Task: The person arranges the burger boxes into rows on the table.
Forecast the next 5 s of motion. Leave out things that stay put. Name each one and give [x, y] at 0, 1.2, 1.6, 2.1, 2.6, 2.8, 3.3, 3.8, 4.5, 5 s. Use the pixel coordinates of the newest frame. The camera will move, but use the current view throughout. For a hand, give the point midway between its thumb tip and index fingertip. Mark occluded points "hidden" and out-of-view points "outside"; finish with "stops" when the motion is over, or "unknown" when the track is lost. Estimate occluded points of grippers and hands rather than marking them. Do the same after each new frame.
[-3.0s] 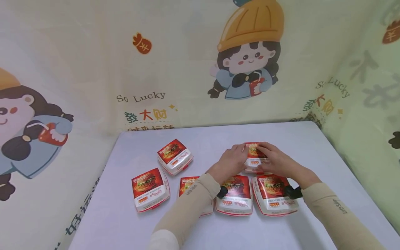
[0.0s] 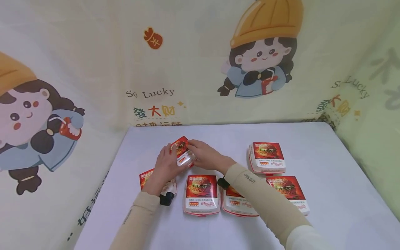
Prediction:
red and white burger box: [181, 153] [183, 153] [184, 152] [188, 149] [193, 148] [194, 148] [198, 147] [202, 147] [212, 148] [220, 147]
left hand: [180, 157] [180, 158] [181, 157] [186, 155] [190, 154] [191, 153] [196, 152] [199, 153] [208, 152] [215, 154]
right hand: [188, 155] [185, 160] [186, 160] [190, 155] [195, 153] [196, 153] [200, 152] [205, 153] [215, 153] [225, 154]

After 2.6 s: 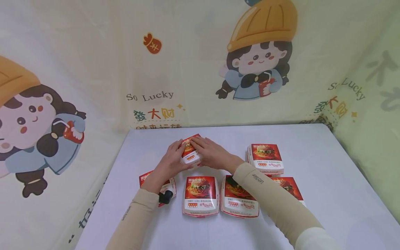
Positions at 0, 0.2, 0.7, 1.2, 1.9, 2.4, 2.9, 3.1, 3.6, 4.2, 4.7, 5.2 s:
red and white burger box: [191, 149] [192, 149] [197, 149] [201, 149] [211, 150] [218, 148] [222, 148] [222, 148] [223, 148] [223, 148] [226, 148] [231, 153]
left hand: [189, 155] [190, 155] [194, 153] [198, 154] [207, 154] [213, 155] [218, 155] [218, 152] [222, 150] [219, 150] [222, 150] [226, 157]
right hand: [194, 155] [195, 155] [198, 154] [203, 154] [213, 155] [223, 155] [226, 153] [226, 152] [223, 150] [226, 150] [228, 151] [231, 157]

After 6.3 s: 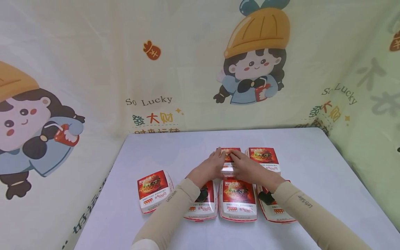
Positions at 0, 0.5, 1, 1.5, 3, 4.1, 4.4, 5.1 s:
left hand: [226, 165] [222, 162] [211, 159] [195, 162] [151, 190] [149, 196] [150, 197] [150, 189]
right hand: [231, 167] [230, 163] [224, 163] [215, 163] [170, 188] [156, 199] [157, 199] [157, 192]

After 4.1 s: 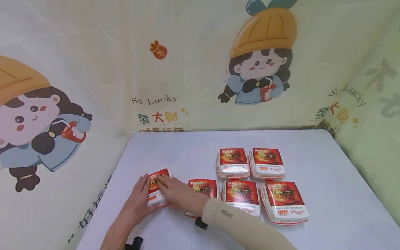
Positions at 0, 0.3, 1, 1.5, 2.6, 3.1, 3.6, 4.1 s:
red and white burger box: [160, 187] [161, 188] [159, 183] [164, 170] [189, 156] [194, 158] [197, 160] [198, 161]
left hand: [153, 194] [154, 195] [154, 187] [160, 175] [184, 162] [189, 162] [190, 163] [192, 164]
right hand: [160, 197] [161, 196] [161, 190] [167, 176] [191, 163] [196, 162] [197, 164] [198, 166]

